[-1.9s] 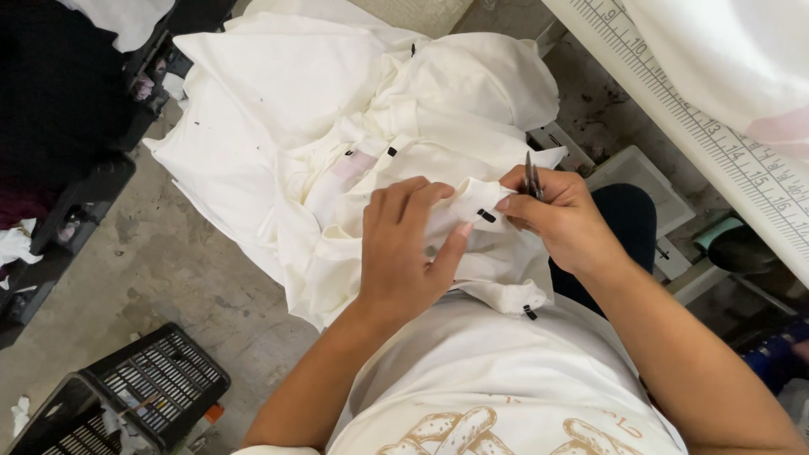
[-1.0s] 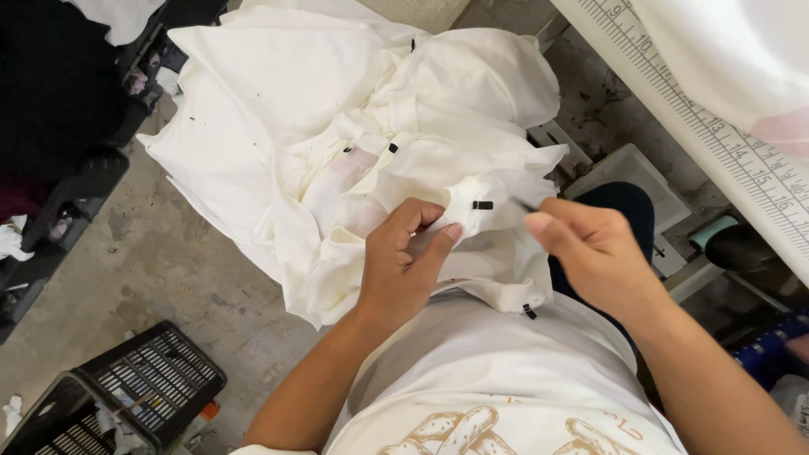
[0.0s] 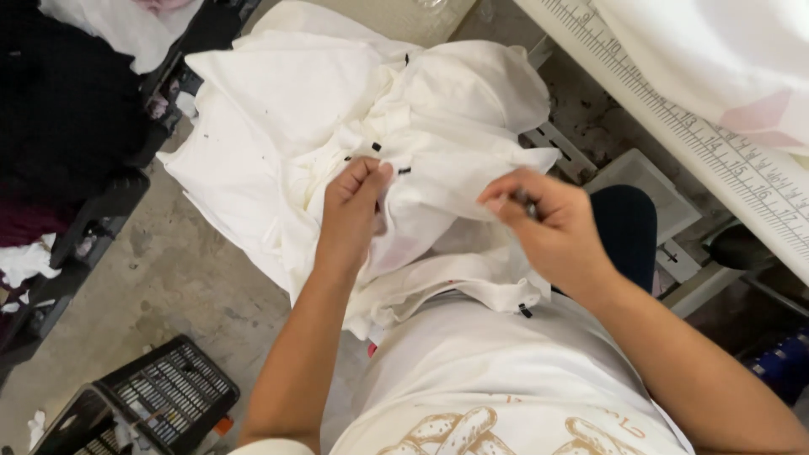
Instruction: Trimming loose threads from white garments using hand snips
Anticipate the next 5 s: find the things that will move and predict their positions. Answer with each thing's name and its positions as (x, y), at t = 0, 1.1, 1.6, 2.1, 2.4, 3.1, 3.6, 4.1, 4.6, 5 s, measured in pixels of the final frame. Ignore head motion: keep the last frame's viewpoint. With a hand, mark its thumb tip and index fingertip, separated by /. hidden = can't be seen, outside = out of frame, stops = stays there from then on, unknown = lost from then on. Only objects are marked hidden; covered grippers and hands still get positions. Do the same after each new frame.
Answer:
metal hand snips: (526, 203) (563, 267) (565, 271) (562, 222) (563, 218) (534, 263) (515, 279) (511, 285) (507, 283) hidden
stack of white garments: (360, 162) (364, 174) (362, 173) (355, 174) (355, 174) (348, 185) (348, 180) (350, 177) (352, 175) (342, 177)
left hand: (385, 167)/(391, 180) (489, 281)/(492, 280) (487, 276)/(488, 275) (490, 285)/(475, 278) (489, 284)/(476, 276) (478, 273)/(470, 279) (480, 285)/(470, 289) (486, 288)/(475, 294) (486, 289)/(477, 295) (405, 290)/(402, 286)
right hand: (492, 206)/(483, 196) (526, 297)/(524, 273) (515, 290)/(517, 284) (517, 253)/(512, 246) (516, 251)/(509, 242) (488, 276)/(488, 261) (515, 290)/(536, 302) (516, 293)/(548, 312) (514, 289)/(535, 319) (700, 281)/(686, 275)

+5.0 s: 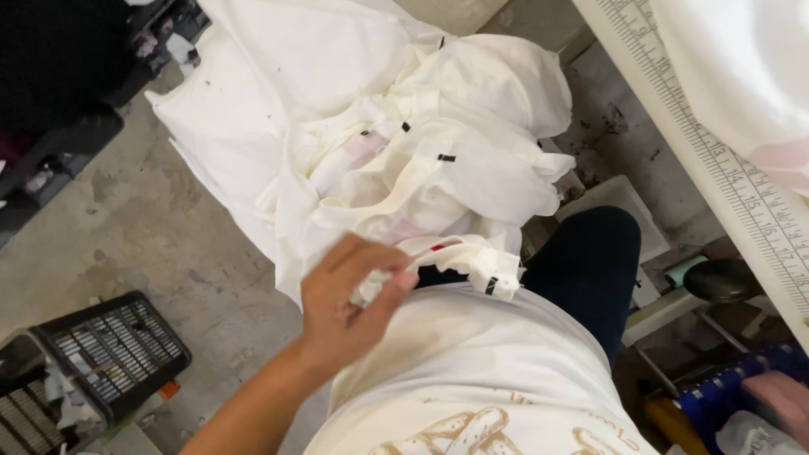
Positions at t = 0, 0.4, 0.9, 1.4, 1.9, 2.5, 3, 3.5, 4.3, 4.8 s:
stack of white garments: (369, 145) (363, 159) (352, 157) (328, 131) (314, 128) (325, 135) (330, 149) (327, 159) (353, 159) (309, 157)
left hand: (416, 272)/(414, 268) (401, 252)/(410, 230) (367, 290)/(370, 281) (358, 215)/(314, 165) (343, 220)/(328, 200) (363, 235)/(334, 129) (362, 275)/(389, 249) (375, 300)/(399, 244) (398, 307)/(415, 254) (280, 268)/(271, 220)
right hand: (696, 301)/(680, 294) (655, 295)/(692, 236) (455, 297)/(445, 250) (545, 96)/(545, 98) (460, 153)/(447, 61) (513, 204)/(542, 101) (543, 213)/(504, 151) (509, 121)/(489, 96) (537, 288)/(548, 178) (428, 166)/(445, 119)

